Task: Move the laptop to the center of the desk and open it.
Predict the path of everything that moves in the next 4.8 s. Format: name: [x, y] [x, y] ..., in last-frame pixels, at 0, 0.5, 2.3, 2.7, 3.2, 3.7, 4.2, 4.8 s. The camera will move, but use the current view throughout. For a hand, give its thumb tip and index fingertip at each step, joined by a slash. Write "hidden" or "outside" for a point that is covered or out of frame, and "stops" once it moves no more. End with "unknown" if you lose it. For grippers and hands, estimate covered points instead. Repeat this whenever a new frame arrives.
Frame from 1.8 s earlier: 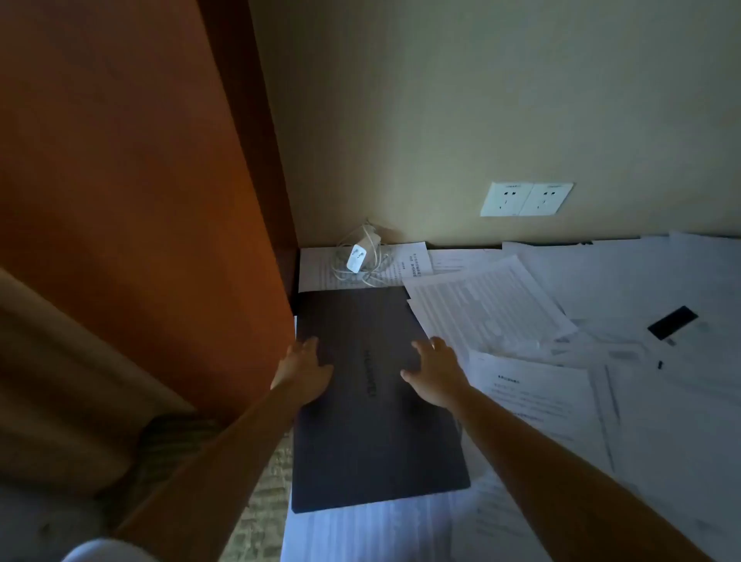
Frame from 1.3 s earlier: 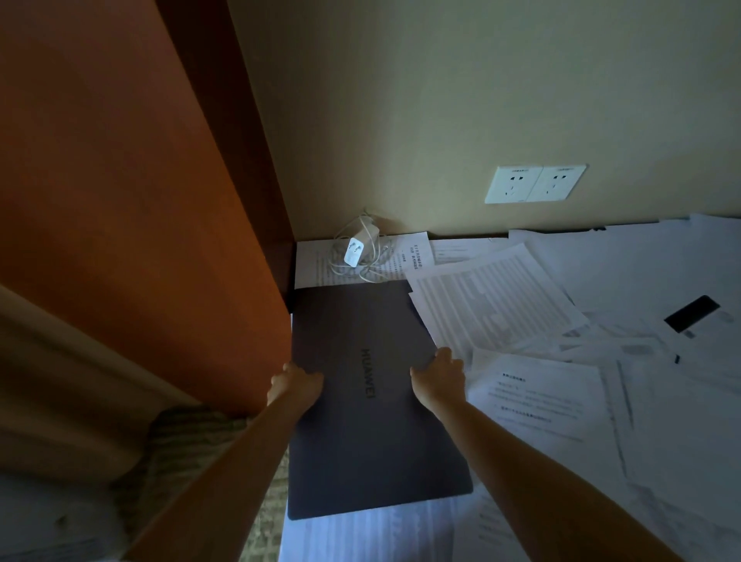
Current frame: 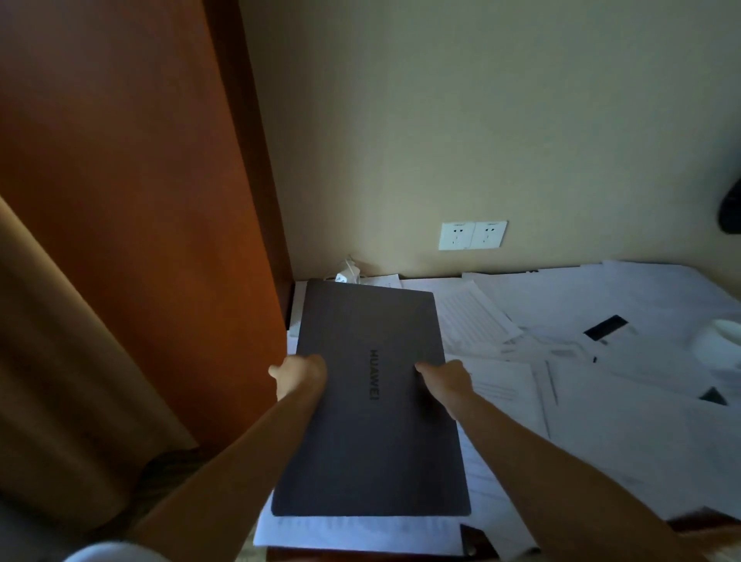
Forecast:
gray Huawei laptop: [373, 388] [499, 425] [554, 345] [558, 346] [566, 342] [558, 344] [557, 343] [571, 337]
right hand: [414, 362]/[438, 373] [541, 386]/[549, 398] [579, 367]/[573, 382] [592, 371]/[592, 383] [574, 348]/[574, 356] [571, 337]/[586, 322] [568, 328]/[595, 311] [604, 335]/[645, 331]

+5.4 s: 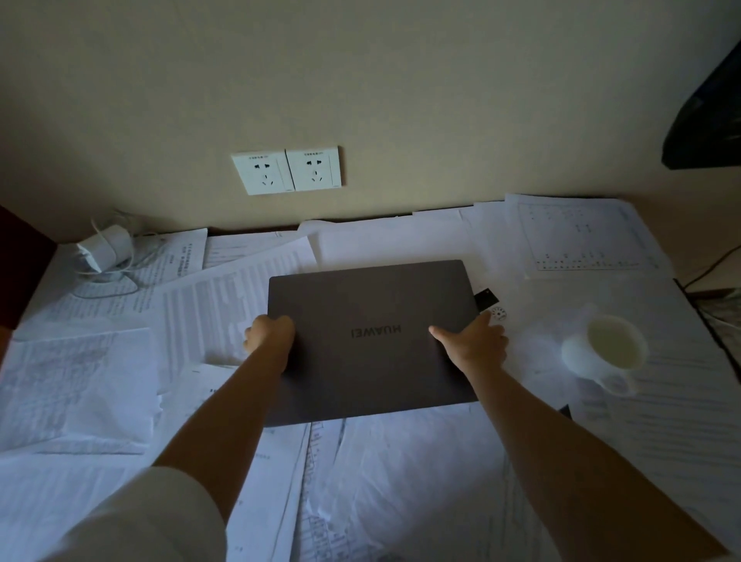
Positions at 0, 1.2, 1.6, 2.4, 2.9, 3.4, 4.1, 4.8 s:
gray Huawei laptop: [374, 338] [365, 344] [366, 346] [365, 351] [361, 357] [357, 366] [353, 297] [359, 281]
left hand: [280, 328]/[273, 326] [270, 353]/[272, 329] [258, 352]/[253, 323] [252, 404]/[249, 363] [268, 421]/[258, 406] [281, 421]/[260, 350] [265, 399]/[260, 329] [262, 388]/[259, 327]
right hand: [431, 326]/[489, 313] [421, 337]/[464, 320] [423, 343]/[461, 327] [366, 415]/[343, 397] [356, 407]/[334, 392] [362, 350]/[370, 357] [347, 189]/[369, 176] [347, 173]/[363, 126]

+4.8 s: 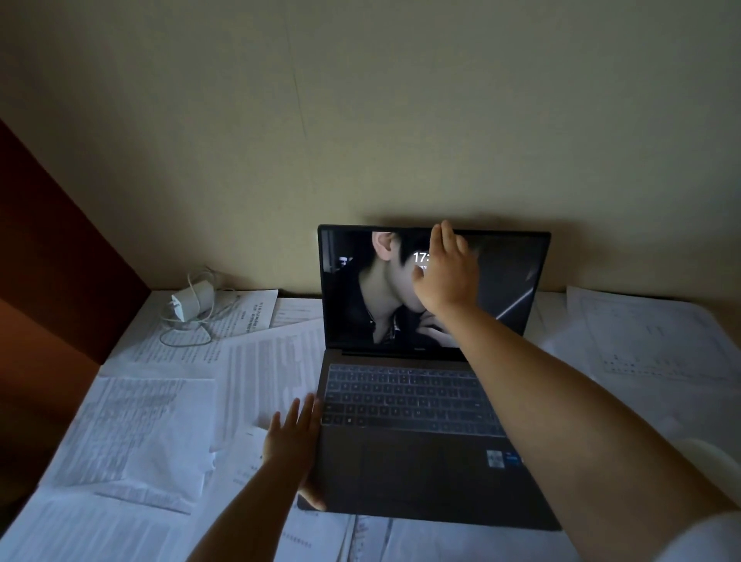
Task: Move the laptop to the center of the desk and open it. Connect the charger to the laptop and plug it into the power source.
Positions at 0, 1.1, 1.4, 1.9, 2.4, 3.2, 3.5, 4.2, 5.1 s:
left hand: [310, 460]/[316, 394] [330, 417]/[325, 418] [338, 420]/[326, 401] [366, 397]/[345, 378] [367, 400]/[346, 378] [322, 450]/[337, 441] [269, 452]/[294, 433] [195, 342]/[209, 323] [192, 306]/[193, 276]
right hand: [421, 261]/[440, 222] [476, 425]/[522, 403] [478, 402]/[516, 382] [484, 376]/[512, 360] [485, 379]/[511, 360] [393, 442]/[402, 407] [343, 452]/[353, 416] [252, 360]/[265, 338] [232, 312]/[246, 311]

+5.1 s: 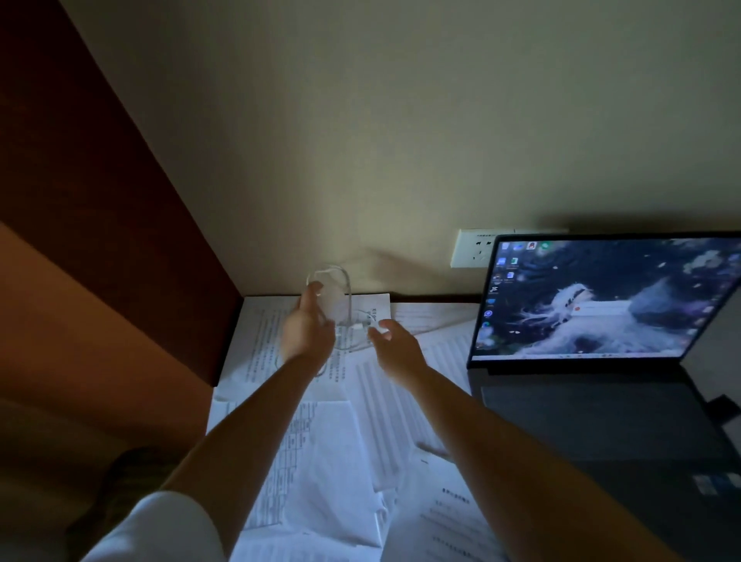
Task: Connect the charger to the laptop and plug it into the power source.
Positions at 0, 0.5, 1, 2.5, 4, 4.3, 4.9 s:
white charger with cable: [332, 307] [395, 426] [429, 502] outside outside outside outside
left hand: [323, 320]/[320, 285] [370, 425]/[373, 344] [355, 509]/[376, 504] outside [308, 493]/[325, 510] [270, 495]/[279, 507] [297, 511]/[310, 518]
right hand: [372, 325]/[377, 321] [391, 392]/[398, 391] [511, 472]/[511, 453] outside outside outside outside

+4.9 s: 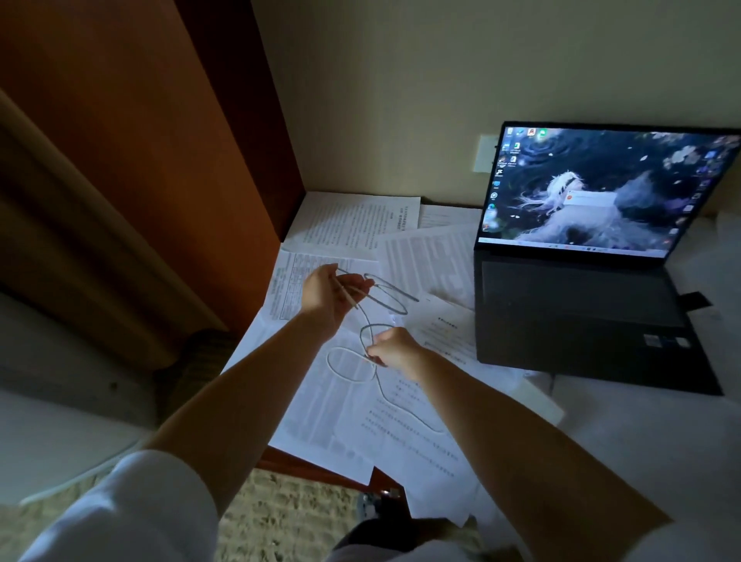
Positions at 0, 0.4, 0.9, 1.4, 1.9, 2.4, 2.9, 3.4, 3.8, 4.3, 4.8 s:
white charger with cable: [370, 348] [406, 321] [427, 363] [431, 364] [445, 361] [432, 347] [417, 340] [403, 346] [404, 326] [400, 334] [404, 336]
left hand: [337, 270]/[345, 272] [304, 319]/[305, 315] [444, 316]/[433, 311] [402, 299]/[408, 307] [341, 310]/[341, 300] [387, 374]/[397, 316] [367, 273]/[375, 278] [330, 273]/[353, 272] [342, 271]/[353, 265] [343, 263]/[362, 251] [443, 266]/[444, 266]
right hand: [371, 352]/[375, 356] [414, 331]/[429, 327] [436, 316]/[430, 317] [453, 340]/[446, 350] [493, 306]/[489, 329] [496, 280]/[444, 280] [453, 315]/[465, 297] [438, 378]/[443, 349] [438, 287]/[437, 273] [444, 267]/[432, 273] [436, 271]/[430, 277]

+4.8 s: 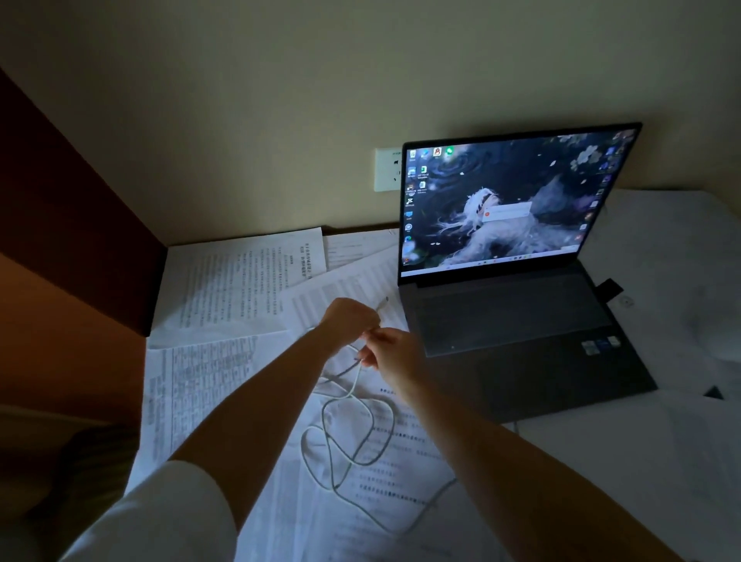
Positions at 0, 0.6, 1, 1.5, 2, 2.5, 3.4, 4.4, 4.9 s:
left hand: [371, 322]/[372, 322] [382, 301]/[380, 298] [374, 307]/[374, 301] [390, 292]/[386, 294] [389, 294]/[389, 293] [388, 282]/[390, 287] [387, 290]/[396, 295] [387, 300]/[394, 288] [392, 295]/[396, 294]
right hand: [365, 335]/[360, 345] [419, 301]/[414, 311] [407, 299]/[412, 289] [412, 307]/[417, 295] [412, 304]/[415, 292] [412, 303]/[415, 292] [411, 295]/[411, 289] [416, 307]/[414, 293] [417, 308]/[413, 297]

